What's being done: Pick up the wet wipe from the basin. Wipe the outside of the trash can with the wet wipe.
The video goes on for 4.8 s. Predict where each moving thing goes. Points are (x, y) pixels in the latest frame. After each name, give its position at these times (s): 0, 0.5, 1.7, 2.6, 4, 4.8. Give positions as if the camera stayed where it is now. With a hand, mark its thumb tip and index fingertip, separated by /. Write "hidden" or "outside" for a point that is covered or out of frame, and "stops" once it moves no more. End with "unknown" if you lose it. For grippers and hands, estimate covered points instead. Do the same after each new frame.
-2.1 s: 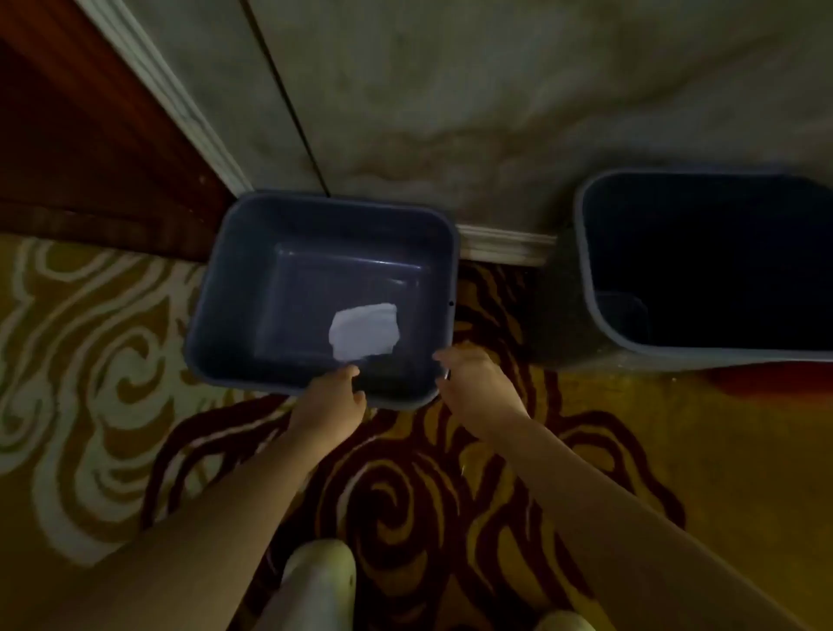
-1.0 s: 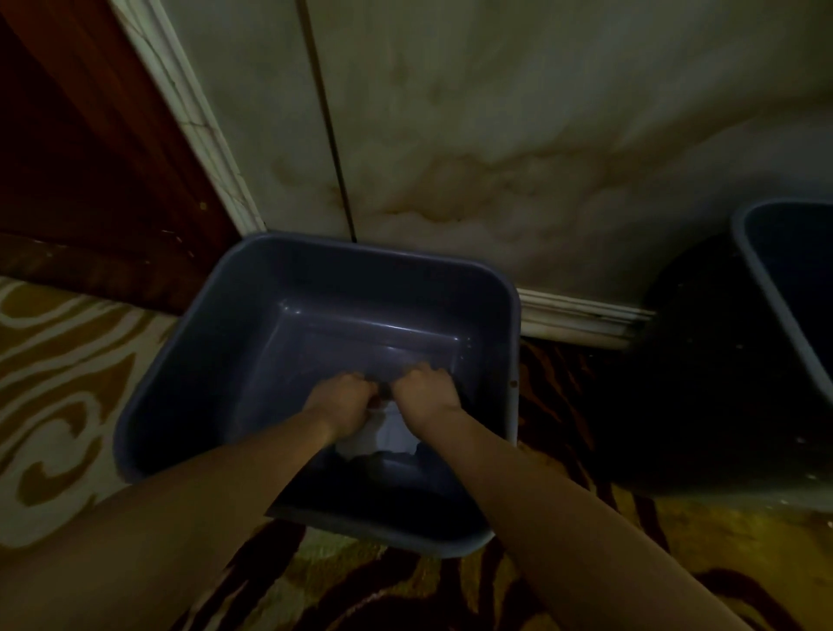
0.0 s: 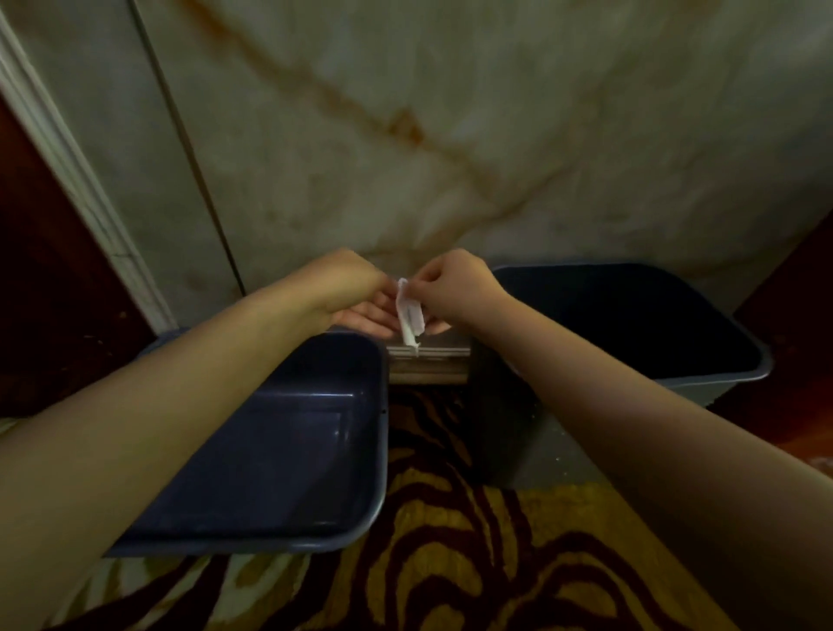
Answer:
white wet wipe: (410, 314) (643, 307) (662, 321) (541, 354) (637, 438) (520, 407)
gray plastic trash can: (612, 364) (612, 364) (596, 474) (554, 484) (578, 491) (582, 496)
left hand: (400, 294)/(408, 304) (573, 293)/(576, 299) (576, 371)/(585, 384) (501, 395)/(518, 401) (504, 391)/(513, 398) (498, 387)/(510, 405)
right hand: (404, 278)/(410, 306) (668, 269)/(667, 294) (685, 304)/(683, 320) (554, 355)/(548, 353) (644, 453)/(632, 435) (529, 428)/(520, 402)

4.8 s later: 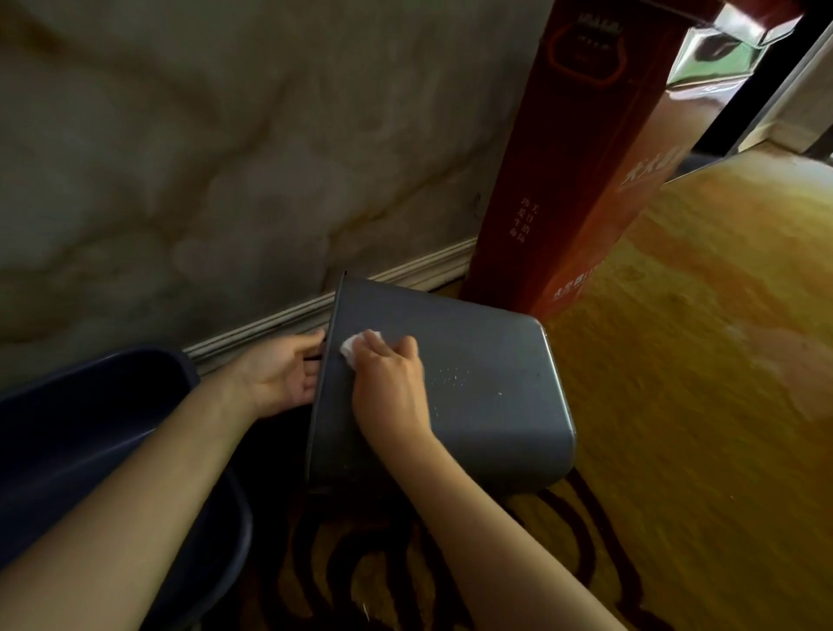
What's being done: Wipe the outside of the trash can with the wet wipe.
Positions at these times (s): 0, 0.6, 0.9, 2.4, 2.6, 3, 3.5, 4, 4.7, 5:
white wet wipe: (354, 347) (491, 363) (357, 374) (540, 429) (511, 428) (333, 441) (545, 435) (544, 379) (598, 409) (463, 348)
gray plastic trash can: (440, 390) (435, 392) (437, 389) (436, 388) (435, 387) (436, 386) (437, 380) (434, 384) (454, 386) (473, 394)
left hand: (328, 336)/(345, 349) (328, 346)/(340, 348) (329, 345)/(342, 351) (330, 339)/(341, 345) (329, 339)/(341, 347) (330, 338)/(341, 345) (332, 330)/(344, 339) (336, 334)/(347, 342) (337, 385)/(360, 399) (360, 313)/(370, 332)
right hand: (370, 362)/(353, 342) (504, 372)/(494, 355) (357, 407)/(358, 358) (539, 457)/(544, 428) (504, 448)/(508, 423) (337, 472)/(331, 446) (548, 455)/(545, 436) (563, 392)/(549, 369) (612, 416)/(608, 402) (476, 370)/(472, 341)

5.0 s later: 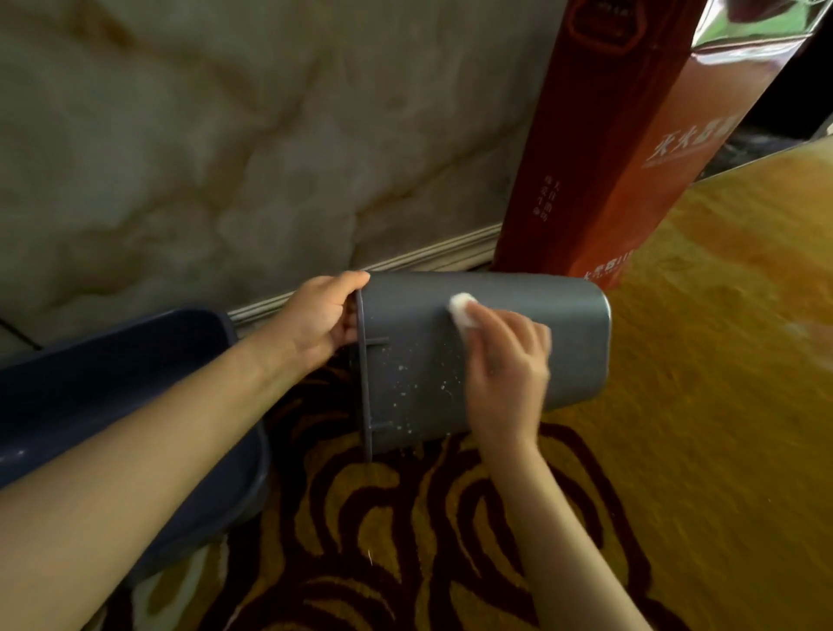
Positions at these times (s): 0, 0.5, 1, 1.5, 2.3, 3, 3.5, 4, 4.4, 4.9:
white wet wipe: (462, 310) (463, 283) (521, 275) (367, 285) (394, 313) (485, 323) (376, 307) (554, 282) (370, 309) (525, 280)
gray plastic trash can: (471, 356) (467, 343) (459, 322) (459, 313) (454, 303) (452, 297) (451, 288) (445, 291) (450, 285) (446, 284)
left hand: (370, 276)/(375, 291) (354, 254)/(363, 262) (347, 231)/(362, 238) (348, 234)/(360, 238) (345, 224)/(355, 225) (344, 211)/(353, 212) (350, 225)/(377, 225) (353, 224)/(372, 225) (344, 219)/(379, 228) (368, 273)/(392, 270)
right hand: (474, 332)/(471, 303) (474, 299)/(464, 277) (526, 294)/(520, 276) (374, 308)/(362, 288) (402, 338)/(391, 315) (489, 344)/(489, 319) (376, 330)/(367, 303) (553, 287)/(553, 276) (358, 337)/(358, 311) (528, 291)/(525, 283)

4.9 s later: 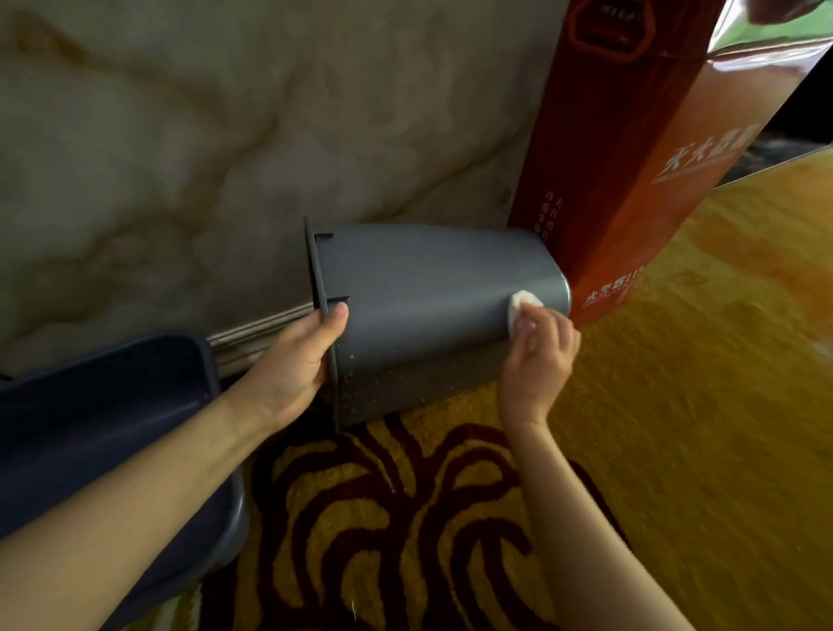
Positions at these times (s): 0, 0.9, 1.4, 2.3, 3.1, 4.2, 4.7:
white wet wipe: (523, 307) (509, 303) (348, 338) (309, 399) (408, 353) (451, 394) (353, 446)
gray plastic trash can: (432, 316) (425, 365) (432, 399) (429, 387) (429, 388) (416, 378) (412, 381)
left hand: (345, 306)/(373, 301) (313, 258)/(344, 264) (299, 283)/(320, 291) (306, 253)/(352, 275) (309, 260)/(346, 278) (297, 264)/(328, 272) (322, 406)/(371, 422)
right hand: (527, 319)/(523, 310) (511, 327)/(507, 312) (349, 364)/(335, 345) (323, 418)/(301, 392) (406, 364)/(405, 358) (449, 414)/(448, 389) (359, 476)/(340, 454)

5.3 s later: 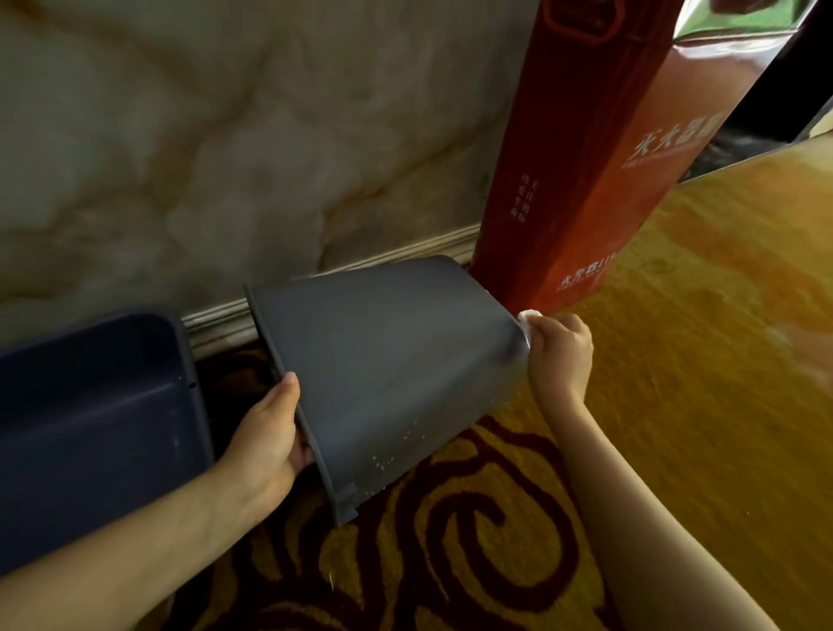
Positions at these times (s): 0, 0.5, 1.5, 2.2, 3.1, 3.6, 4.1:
white wet wipe: (528, 323) (500, 322) (499, 343) (296, 401) (530, 326) (534, 301) (343, 337)
gray plastic trash can: (391, 367) (376, 371) (374, 366) (387, 360) (397, 352) (396, 352) (423, 368)
left hand: (295, 373)/(318, 365) (256, 355)/(275, 360) (250, 341)/(268, 345) (270, 328)/(311, 332) (285, 293)/(304, 295) (283, 295)/(295, 295) (281, 286)/(234, 247)
right hand: (534, 318)/(529, 313) (511, 317)/(502, 310) (512, 348)/(500, 335) (296, 433)/(289, 405) (538, 331)/(532, 328) (546, 304)/(540, 295) (344, 361)/(337, 343)

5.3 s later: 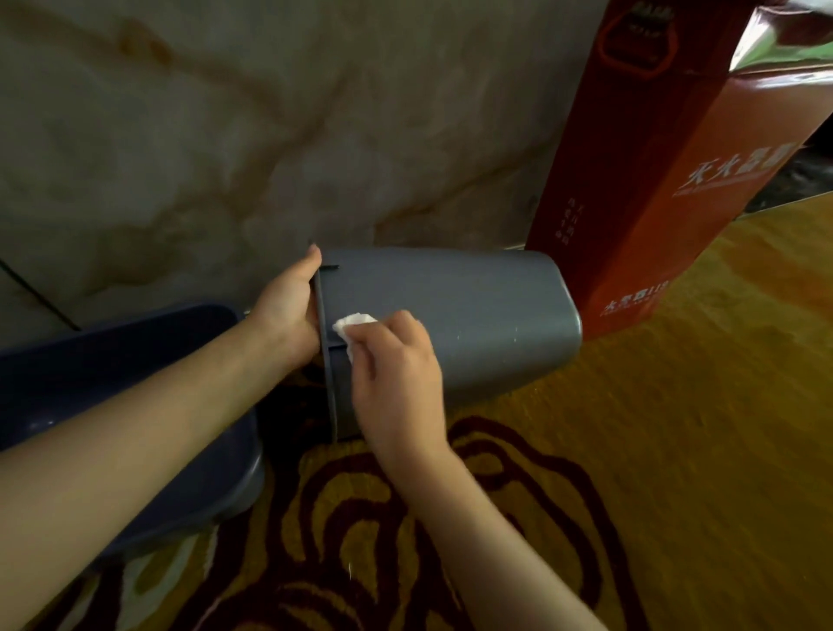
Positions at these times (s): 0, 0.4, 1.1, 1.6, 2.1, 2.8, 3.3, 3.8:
white wet wipe: (353, 328) (529, 311) (435, 320) (549, 290) (362, 319) (532, 288) (542, 294) (414, 473)
gray plastic trash can: (440, 332) (431, 333) (430, 326) (429, 320) (429, 317) (424, 312) (427, 311) (419, 340)
left hand: (323, 245)/(361, 265) (324, 244)/(347, 262) (321, 234)/(340, 248) (319, 220)/(339, 241) (318, 213)/(340, 238) (317, 208)/(342, 235) (344, 323)/(370, 316) (349, 237)/(367, 238)
right hand: (358, 335)/(349, 326) (537, 322)/(530, 313) (436, 347)/(429, 332) (556, 298)/(550, 291) (368, 344)/(359, 330) (534, 305)/(529, 297) (547, 300)/(545, 295) (424, 454)/(424, 452)

